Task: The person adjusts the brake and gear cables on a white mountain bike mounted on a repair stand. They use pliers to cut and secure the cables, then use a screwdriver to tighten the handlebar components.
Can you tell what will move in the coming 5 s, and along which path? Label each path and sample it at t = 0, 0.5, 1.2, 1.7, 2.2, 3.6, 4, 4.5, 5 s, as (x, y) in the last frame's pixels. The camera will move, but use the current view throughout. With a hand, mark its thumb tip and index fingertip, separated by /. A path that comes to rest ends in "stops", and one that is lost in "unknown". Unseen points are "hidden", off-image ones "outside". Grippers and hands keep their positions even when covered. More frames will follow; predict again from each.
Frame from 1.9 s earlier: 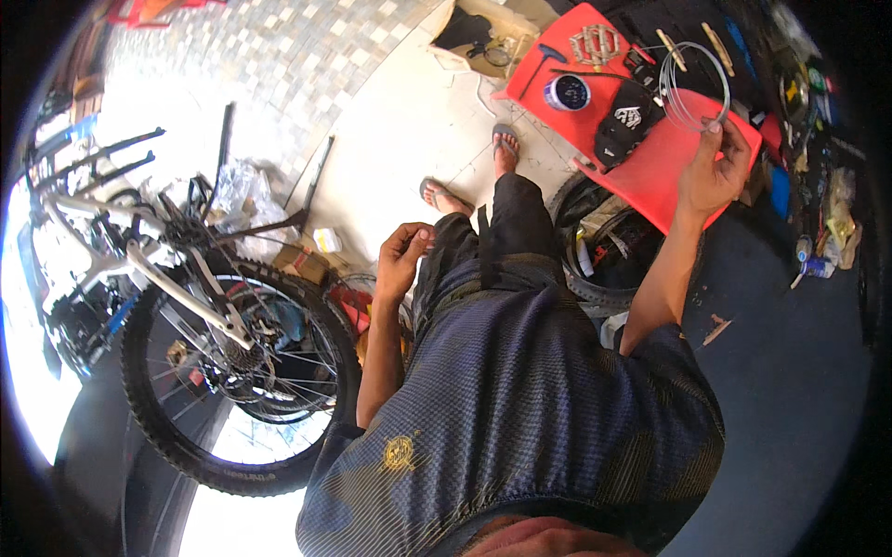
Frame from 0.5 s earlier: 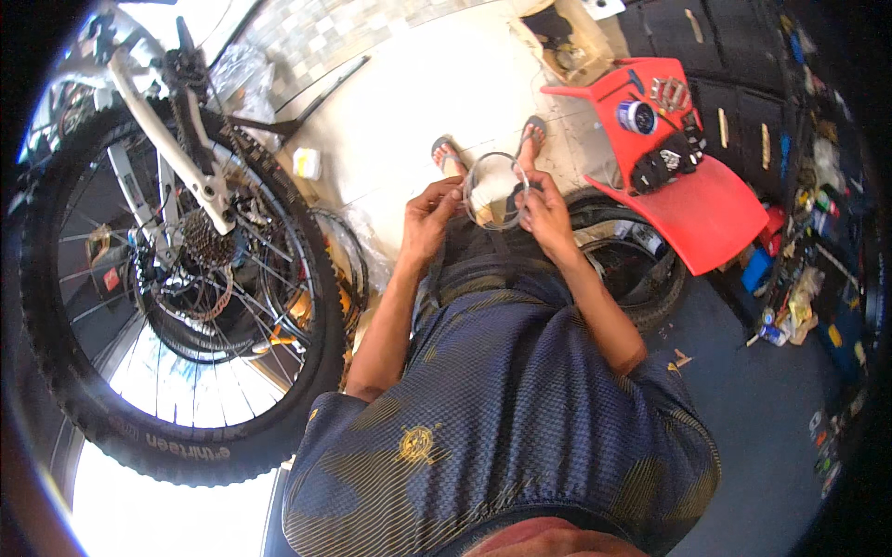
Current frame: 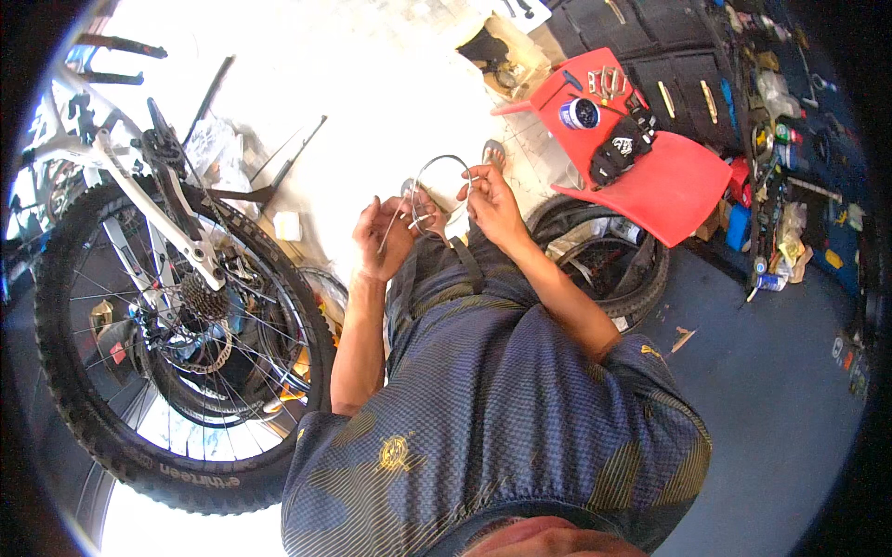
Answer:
thin silver inner cable: (440, 195) (428, 211) (422, 190) (444, 182) (365, 135) outside outside outside outside
left hand: (367, 196)/(408, 206) (300, 186)/(360, 180) (401, 171)/(380, 141) (433, 202)/(445, 160) (330, 164)/(392, 152) outside outside outside outside
right hand: (472, 189)/(465, 178) (527, 166)/(486, 227) (492, 186)/(423, 178) (443, 189)/(452, 178) (398, 123)/(400, 109) outside outside unknown

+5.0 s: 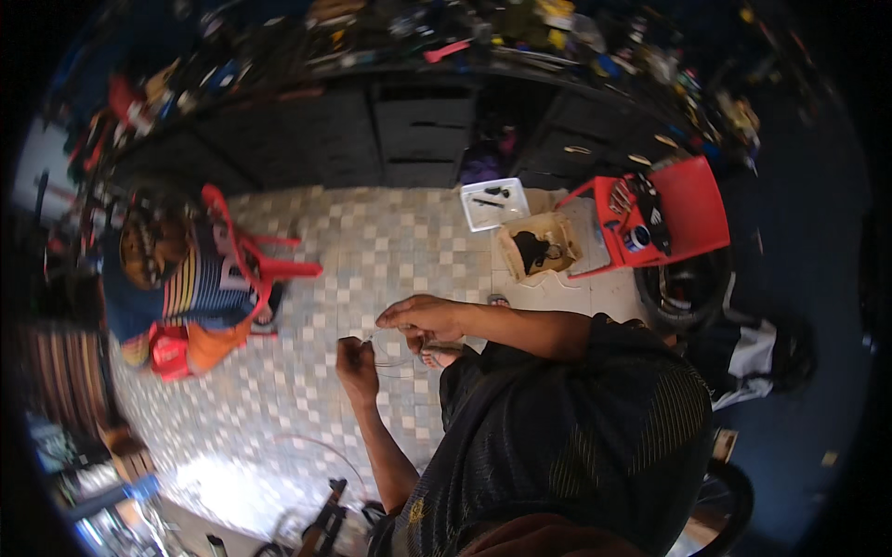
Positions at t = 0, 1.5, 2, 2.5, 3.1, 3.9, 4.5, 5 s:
thin silver inner cable: (386, 348) (570, 194) (577, 160) (560, 166) (563, 188) (564, 173) (550, 166) (592, 140)
left hand: (371, 342)/(362, 343) (554, 164)/(545, 154) (547, 159)/(554, 165) (544, 162)/(547, 183) (539, 159)/(542, 183) (551, 162)/(556, 186) (532, 163)/(532, 184) (484, 174)/(483, 177)
right hand: (383, 321)/(382, 329) (598, 189)/(592, 184) (624, 163)/(614, 162) (582, 177)/(579, 175) (592, 168)/(595, 156) (575, 179)/(576, 173) (582, 174)/(572, 176) (650, 151)/(643, 150)

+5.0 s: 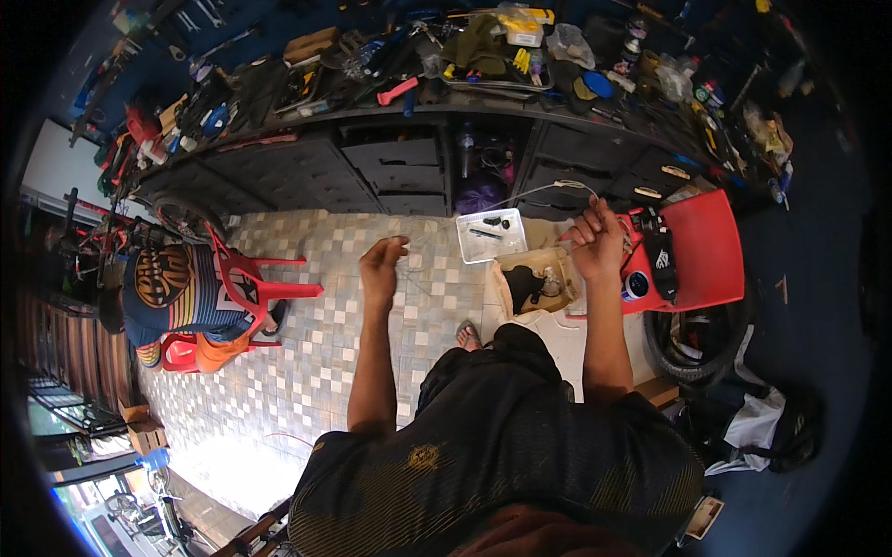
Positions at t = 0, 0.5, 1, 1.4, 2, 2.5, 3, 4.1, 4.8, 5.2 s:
thin silver inner cable: (523, 195) (583, 137) hidden hidden hidden hidden hidden hidden hidden hidden
blue and black screwdriver: hidden hidden hidden hidden hidden (581, 87) (581, 87) (343, 127) (240, 464) (208, 482)
dark grey and olive cloth pad: (573, 86) (573, 86) (573, 86) (573, 86) (573, 86) (578, 72) (631, 75) hidden hidden hidden
left hand: (397, 239)/(403, 240) (259, 282)/(271, 276) (298, 225)/(300, 232) (417, 131)/(407, 141) (497, 87)/(486, 94) (474, 94)/(466, 102) (446, 98)/(440, 107) (362, 389)/(348, 394) (359, 538)/(351, 525) (264, 542)/(248, 529)
right hand: (604, 202)/(595, 201) (659, 207)/(655, 205) (537, 212)/(545, 209) (568, 98)/(570, 94) (605, 87)/(610, 88) (584, 66)/(588, 67) (643, 77)/(648, 71) (355, 132)/(340, 119) (248, 459)/(232, 451) (211, 479)/(207, 471)

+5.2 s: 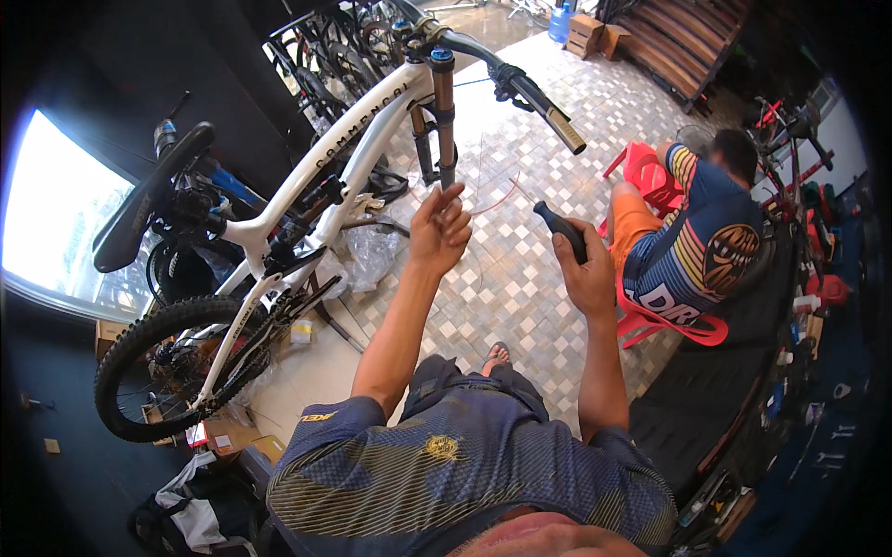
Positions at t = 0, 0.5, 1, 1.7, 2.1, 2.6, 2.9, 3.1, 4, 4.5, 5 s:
thin silver inner cable: hidden hidden hidden hidden hidden (538, 167) (542, 166) (530, 166) (534, 171) (529, 201) (527, 217)
blue and black screwdriver: (557, 227) (539, 143) (544, 135) (545, 135) (545, 135) (547, 131) (548, 130) (546, 132) (541, 167) (550, 211) (541, 218)
left hand: (433, 189)/(461, 185) (474, 92)/(504, 89) (493, 79)/(519, 76) (493, 79)/(526, 77) (494, 78)/(525, 76) (497, 78)/(525, 75) (499, 76)/(527, 74) (498, 76)/(528, 74) (509, 109)/(523, 115) (520, 197)/(518, 205) (521, 234)/(524, 229)
right hand: (557, 237)/(566, 228) (533, 151)/(551, 150) (537, 138)/(552, 147) (543, 137)/(550, 149) (546, 135)/(551, 149) (544, 131)/(552, 146) (544, 136)/(563, 129) (537, 135)/(562, 135) (542, 179)/(555, 164) (529, 207)/(539, 205) (534, 208)/(528, 212)

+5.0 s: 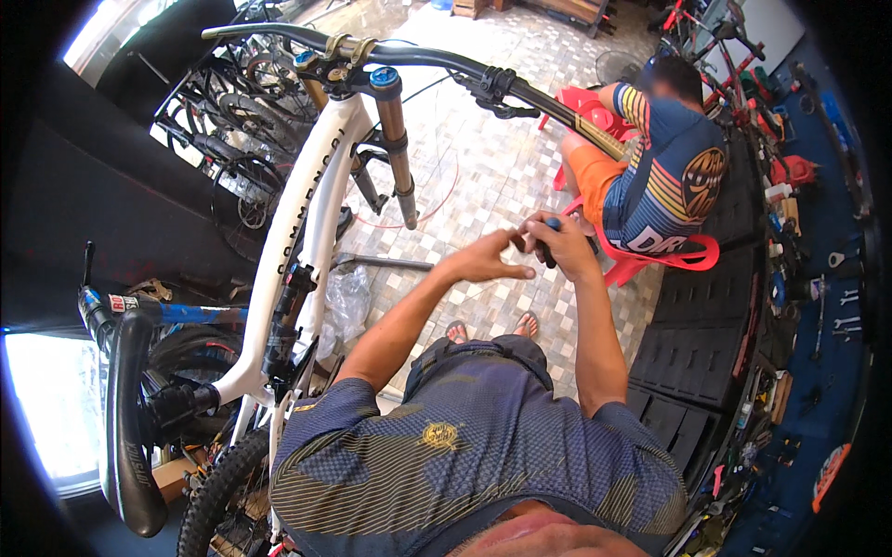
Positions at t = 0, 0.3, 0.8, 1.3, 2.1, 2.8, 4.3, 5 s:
blue and black screwdriver: (549, 237) (587, 254) (587, 261) (583, 257) (576, 215) (547, 144) (559, 120) (566, 125)
left hand: (529, 255)/(524, 244) (440, 83)/(462, 87) (445, 55)/(467, 55) (415, 80)/(426, 81) (406, 72)/(418, 74) (412, 59)/(418, 73) (438, 55)/(446, 60) (434, 59)/(441, 61)
right hand: (533, 224)/(526, 227) (596, 220)/(588, 211) (598, 227)/(591, 219) (598, 217)/(579, 212) (564, 176)/(555, 159) (548, 77)/(538, 101) (557, 56)/(541, 84) (564, 61)/(543, 79)

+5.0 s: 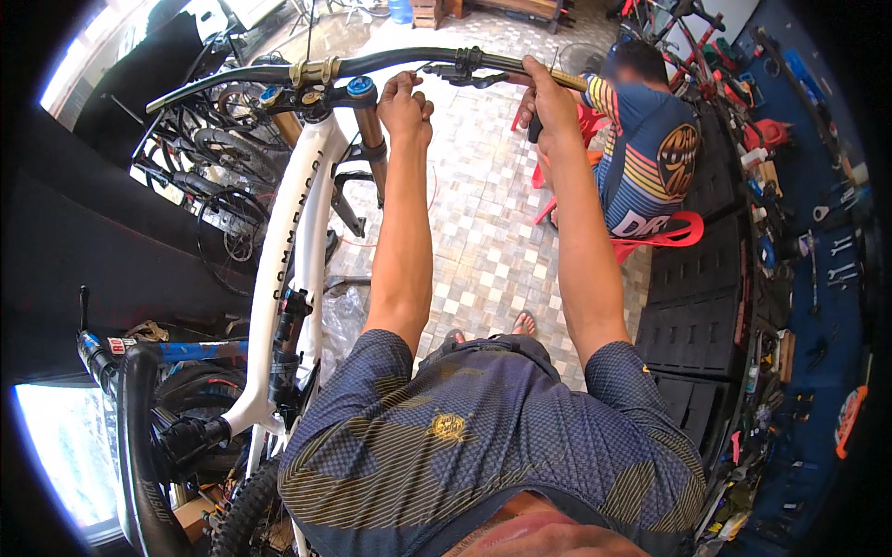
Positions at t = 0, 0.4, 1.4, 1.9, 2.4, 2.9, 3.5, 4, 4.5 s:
blue and black screwdriver: (537, 123) (533, 126) (531, 134) (533, 150) (536, 180) (531, 178) (612, 414) (626, 383) (577, 402)
white mountain bike's black and gold handlebar: (334, 68) (335, 68) (337, 71) (338, 69) (351, 80) stops
left hand: (403, 74)/(410, 75) (401, 76)/(409, 76) (394, 79)/(402, 79) (390, 85)/(399, 85) (413, 91)/(412, 93) (413, 120)/(433, 125) (462, 131)/(487, 123) (529, 276)/(531, 275) (557, 434)/(549, 432)
right hand: (528, 60)/(509, 80) (529, 62)/(512, 82) (530, 69)/(511, 85) (527, 93)/(513, 106) (503, 154)/(513, 138) (504, 160)/(509, 159) (602, 409)/(605, 410) (617, 367)/(611, 369) (575, 380)/(564, 382)

